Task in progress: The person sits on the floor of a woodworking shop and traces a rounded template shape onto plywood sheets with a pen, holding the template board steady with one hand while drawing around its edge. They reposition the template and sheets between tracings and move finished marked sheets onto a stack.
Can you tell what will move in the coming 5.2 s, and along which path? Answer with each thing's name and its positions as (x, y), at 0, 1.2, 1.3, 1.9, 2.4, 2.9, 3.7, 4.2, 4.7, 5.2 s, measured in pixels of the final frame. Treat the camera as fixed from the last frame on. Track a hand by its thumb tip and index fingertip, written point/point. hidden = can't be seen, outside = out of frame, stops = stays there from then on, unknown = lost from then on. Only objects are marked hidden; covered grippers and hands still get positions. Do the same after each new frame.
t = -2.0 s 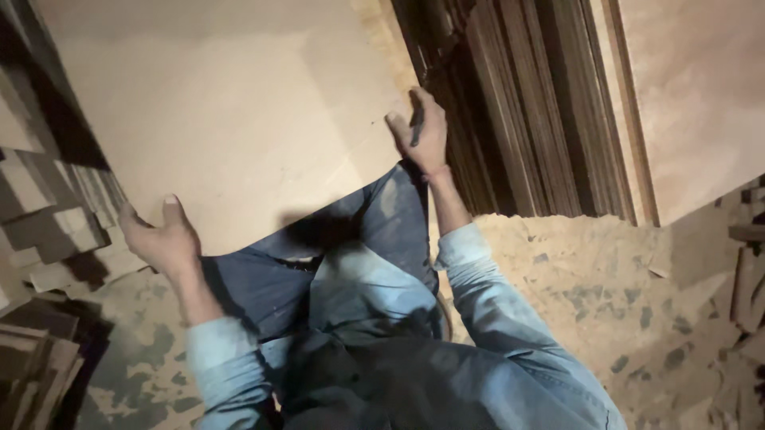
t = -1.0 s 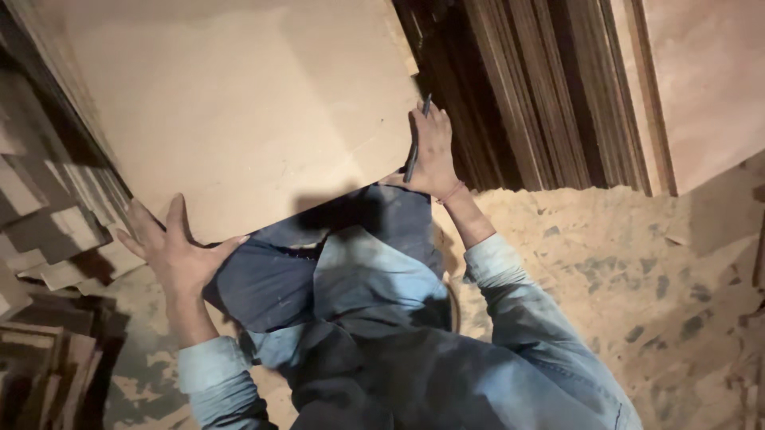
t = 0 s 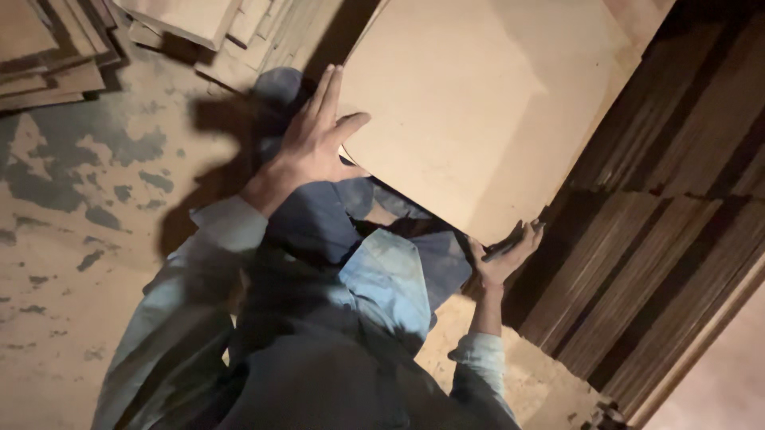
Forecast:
rounded template board: (478, 102) (474, 115) (480, 102) (474, 91) (446, 144) (477, 132) (459, 129) (441, 131) (465, 124) (486, 104)
black pen: (507, 244) (494, 246) (495, 245) (498, 241) (484, 257) (512, 260) hidden hidden (579, 108) (374, 165)
left hand: (363, 171)/(366, 116) (380, 190)/(383, 149) (380, 187)/(384, 146) (379, 183)/(382, 146) (367, 180)/(369, 164) (362, 186)/(364, 161) (435, 230)/(450, 209) (428, 220)/(447, 206) (454, 227)/(447, 211) (466, 193)/(472, 144)
right hand: (470, 237)/(530, 223) (467, 235)/(507, 224) (466, 234)/(506, 223) (467, 234)/(504, 222) (461, 244)/(497, 236) (484, 250)/(526, 245) unknown

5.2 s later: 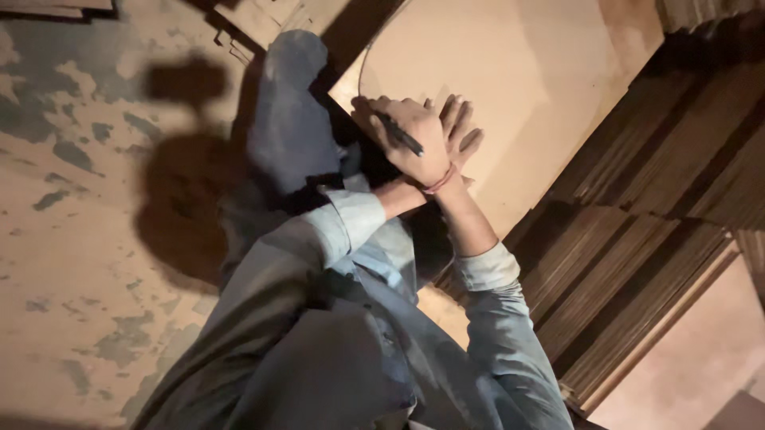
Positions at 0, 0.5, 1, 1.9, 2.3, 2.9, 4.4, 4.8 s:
rounded template board: (502, 96) (491, 78) (505, 66) (488, 76) (496, 77) (499, 87) (469, 114) (482, 107)
black pen: (398, 133) (379, 160) (401, 39) (589, 24) (657, 19) (617, 158) (441, 252) (490, 237)
left hand: (470, 179)/(483, 132) (469, 179)/(480, 121) (475, 165)/(476, 119) (455, 170)/(469, 120) (464, 172)/(476, 125) (456, 179)/(470, 133) (444, 183)/(455, 133) (361, 65)/(320, 11)
right hand: (377, 119)/(376, 105) (370, 141)/(370, 120) (382, 47)/(382, 43) unknown

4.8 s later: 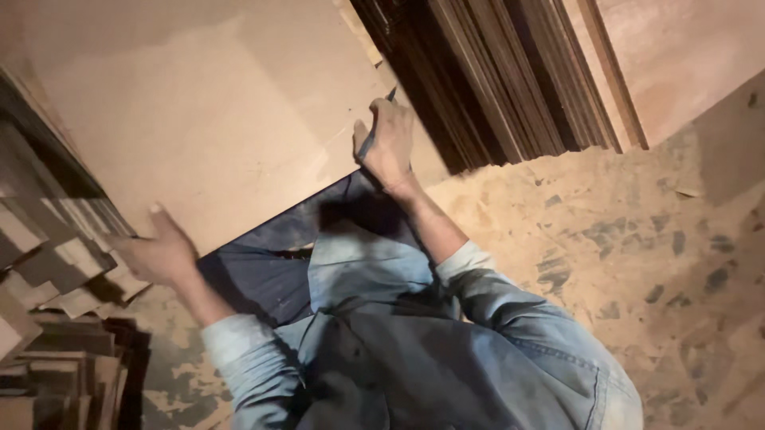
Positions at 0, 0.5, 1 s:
rounded template board: (209, 102) (172, 133) (267, 127)
black pen: (374, 127) (316, 163) (401, 251)
left hand: (159, 210)/(103, 237) (142, 276)/(96, 256) (197, 311)/(163, 291)
right hand: (359, 122)/(373, 106) (312, 217)/(309, 167) (392, 264)/(378, 246)

